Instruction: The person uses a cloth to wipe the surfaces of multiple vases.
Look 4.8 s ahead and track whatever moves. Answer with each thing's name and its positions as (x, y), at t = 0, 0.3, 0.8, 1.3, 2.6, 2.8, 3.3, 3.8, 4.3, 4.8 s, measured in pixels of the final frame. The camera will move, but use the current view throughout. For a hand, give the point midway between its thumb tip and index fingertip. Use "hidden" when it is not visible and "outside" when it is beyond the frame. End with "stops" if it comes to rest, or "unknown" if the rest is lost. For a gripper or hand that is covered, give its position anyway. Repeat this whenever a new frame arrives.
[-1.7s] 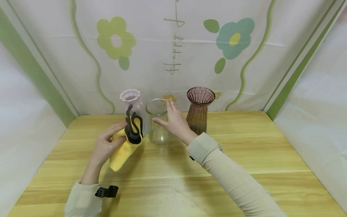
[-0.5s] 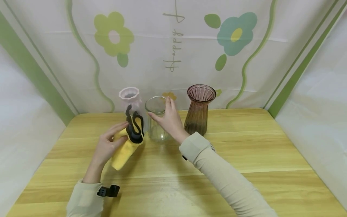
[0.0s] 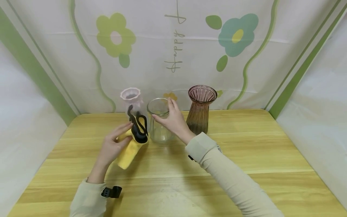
yellow cloth with black strap: (131, 147) (136, 145) (142, 143) (148, 142) (156, 141) (156, 141) (156, 145) (153, 150) (155, 146) (155, 142)
clear glass vase: (160, 122) (163, 123) (166, 125) (170, 128) (173, 127) stops
left hand: (131, 132) (135, 132) (143, 131) (150, 130) (159, 129) (159, 129) (159, 133) (157, 139) (157, 134) (158, 130)
right hand: (160, 105) (162, 107) (167, 109) (171, 113) (169, 111) (170, 111) (169, 110) (169, 109) stops

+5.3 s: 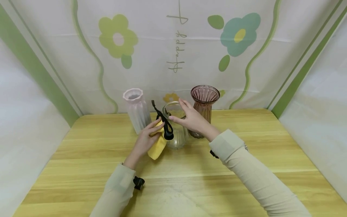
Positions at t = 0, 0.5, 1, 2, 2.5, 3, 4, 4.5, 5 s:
yellow cloth with black strap: (159, 140) (157, 148) (156, 150) (156, 147) (155, 149) (157, 142) (156, 145) (154, 147) (155, 143)
left hand: (162, 129) (161, 138) (160, 140) (160, 135) (159, 138) (158, 131) (159, 135) (157, 137) (157, 132)

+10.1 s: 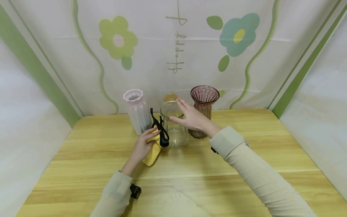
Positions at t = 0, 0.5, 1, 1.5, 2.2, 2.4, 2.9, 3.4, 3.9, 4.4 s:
yellow cloth with black strap: (154, 146) (156, 139) (154, 144) (153, 148) (154, 141) (157, 140) (153, 147) (153, 148) (154, 142) (156, 140)
left hand: (157, 136) (158, 128) (158, 134) (158, 139) (156, 131) (158, 128) (157, 137) (157, 138) (156, 130) (159, 130)

